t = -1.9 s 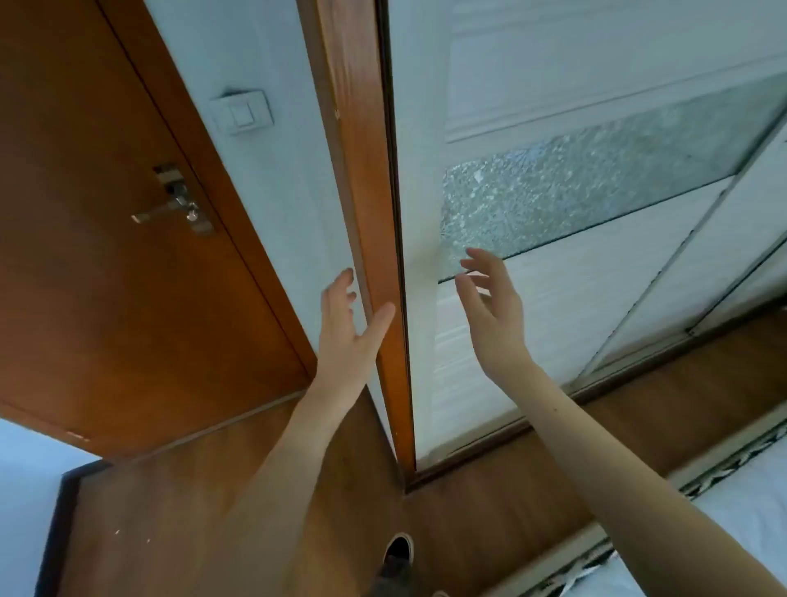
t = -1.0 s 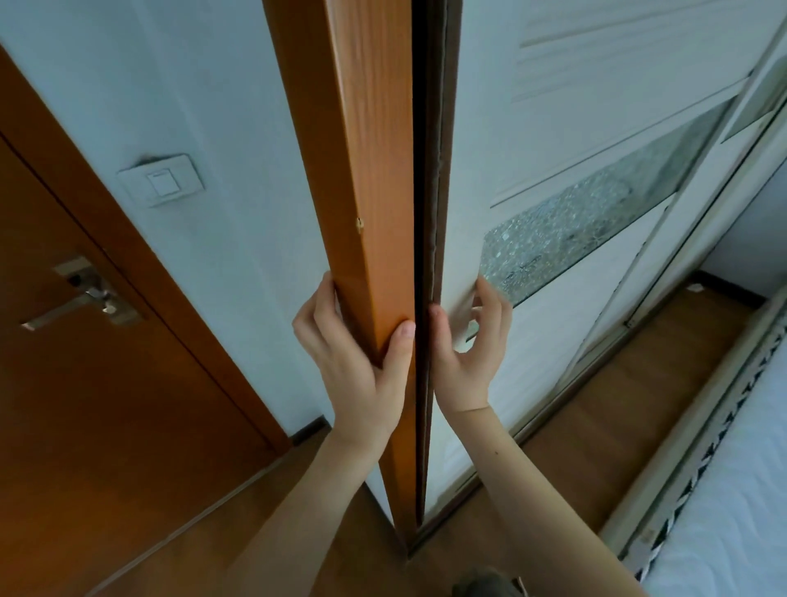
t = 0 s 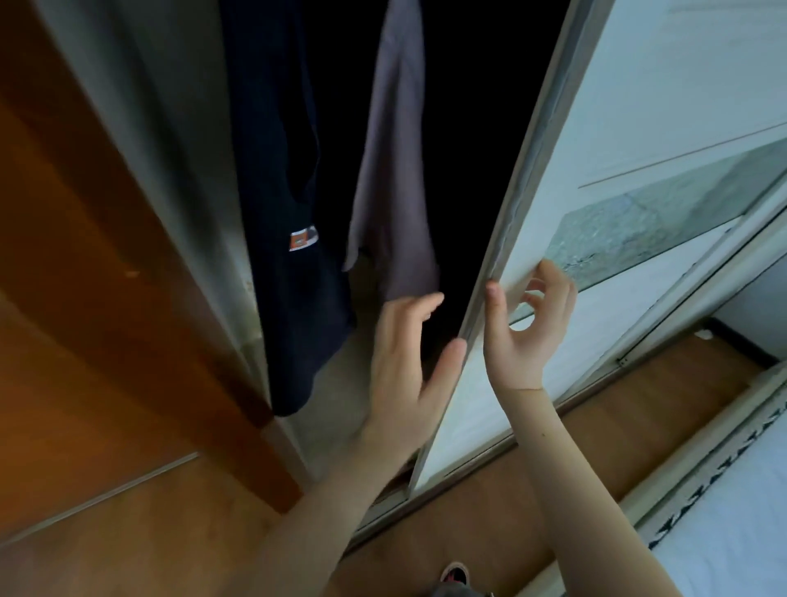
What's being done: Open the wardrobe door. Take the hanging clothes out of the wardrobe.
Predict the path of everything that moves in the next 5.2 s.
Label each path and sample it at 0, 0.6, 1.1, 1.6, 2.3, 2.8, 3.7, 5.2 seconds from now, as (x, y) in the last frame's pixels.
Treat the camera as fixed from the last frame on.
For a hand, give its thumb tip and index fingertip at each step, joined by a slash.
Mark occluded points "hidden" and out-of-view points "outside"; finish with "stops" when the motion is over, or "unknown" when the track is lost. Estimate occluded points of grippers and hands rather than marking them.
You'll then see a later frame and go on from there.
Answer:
white sliding wardrobe door: (627, 252) (727, 203) (773, 170) outside outside hidden hidden hidden
navy shorts on a purple hanger: (289, 209) (289, 209) (289, 209) (289, 209) (289, 209) (289, 209) (347, 98) outside
grey T-shirt on a blue hanger: (393, 172) (393, 172) (393, 172) (393, 172) (393, 172) (393, 172) (432, 124) (408, 526)
left hand: (458, 336)/(443, 298) (553, 282)/(572, 266) (609, 258)/(620, 258) (678, 226)/(689, 231) (638, 195)/(642, 194) outside outside outside
right hand: (496, 279)/(530, 267) (593, 236)/(604, 236) (683, 197)/(664, 209) (725, 180)/(747, 174) (742, 150)/(757, 129) outside outside outside

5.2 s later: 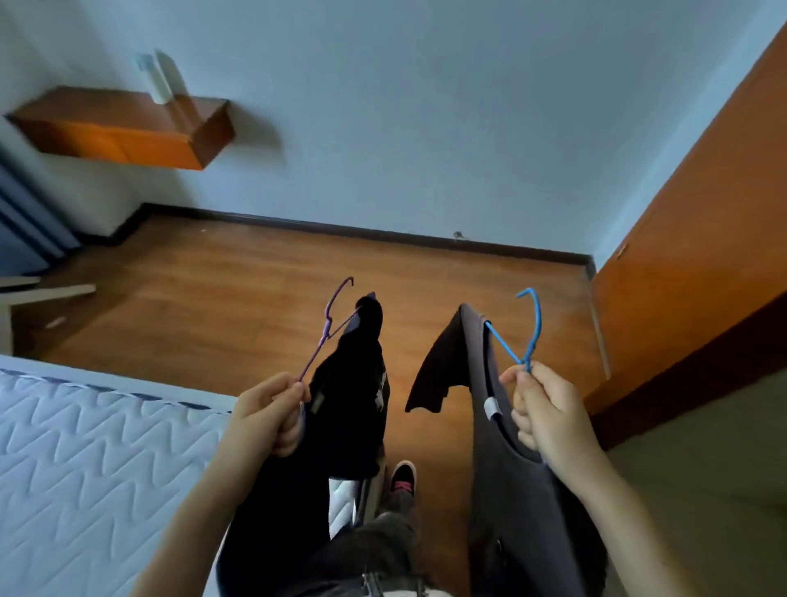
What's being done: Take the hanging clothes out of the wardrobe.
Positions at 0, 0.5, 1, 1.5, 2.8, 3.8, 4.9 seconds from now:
navy shorts on a purple hanger: (326, 443) (341, 313) (344, 281) (286, 293) (97, 294) outside hidden
grey T-shirt on a blue hanger: (523, 492) (475, 327) (436, 230) (344, 182) (84, 178) outside hidden
left hand: (300, 388)/(305, 405) (330, 220)/(335, 234) (328, 183)/(339, 186) (260, 184)/(271, 181) outside/(6, 175) outside unknown
right hand: (520, 372)/(502, 386) (497, 193)/(483, 200) (417, 129)/(414, 137) (307, 121)/(311, 126) outside/(2, 121) outside unknown

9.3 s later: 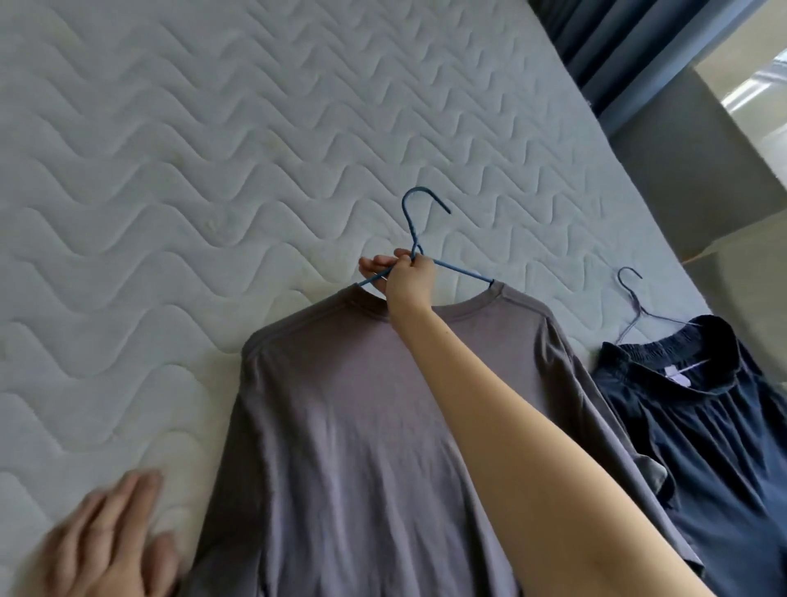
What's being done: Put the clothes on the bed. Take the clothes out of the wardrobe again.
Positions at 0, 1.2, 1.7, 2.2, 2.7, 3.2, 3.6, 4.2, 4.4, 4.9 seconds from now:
grey T-shirt on a blue hanger: (381, 480) (394, 519) outside outside hidden hidden hidden hidden hidden hidden
left hand: (150, 557)/(162, 493) (156, 518)/(146, 474) unknown
right hand: (402, 264)/(391, 254) (392, 268)/(391, 284) unknown

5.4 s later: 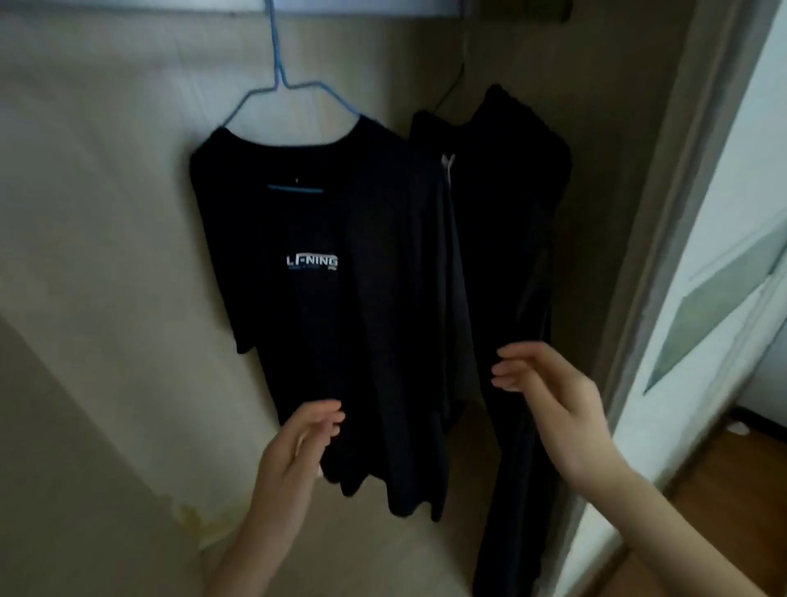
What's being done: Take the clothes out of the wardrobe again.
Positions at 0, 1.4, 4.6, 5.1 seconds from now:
black Li-Ning T-shirt on a blue hanger: (344, 308) (317, 303) hidden hidden
black drawstring pants on a purple hanger: (507, 295) (469, 257) hidden hidden
left hand: (329, 416)/(349, 409) (314, 106)/(321, 110) unknown
right hand: (521, 368)/(501, 359) (459, 84)/(452, 89) unknown

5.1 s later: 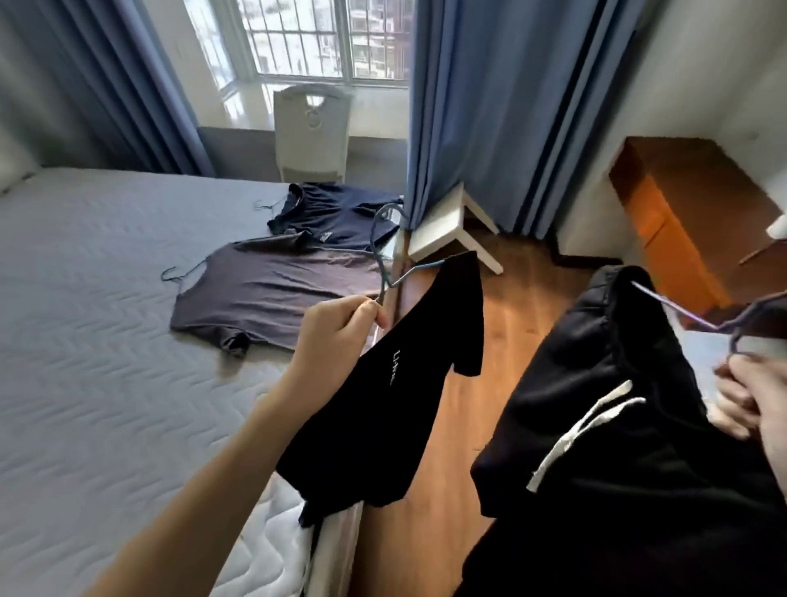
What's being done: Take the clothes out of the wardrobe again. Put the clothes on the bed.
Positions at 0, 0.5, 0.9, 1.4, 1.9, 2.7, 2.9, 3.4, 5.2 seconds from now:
black Li-Ning T-shirt on a blue hanger: (381, 400) hidden hidden hidden hidden hidden (248, 401) stops

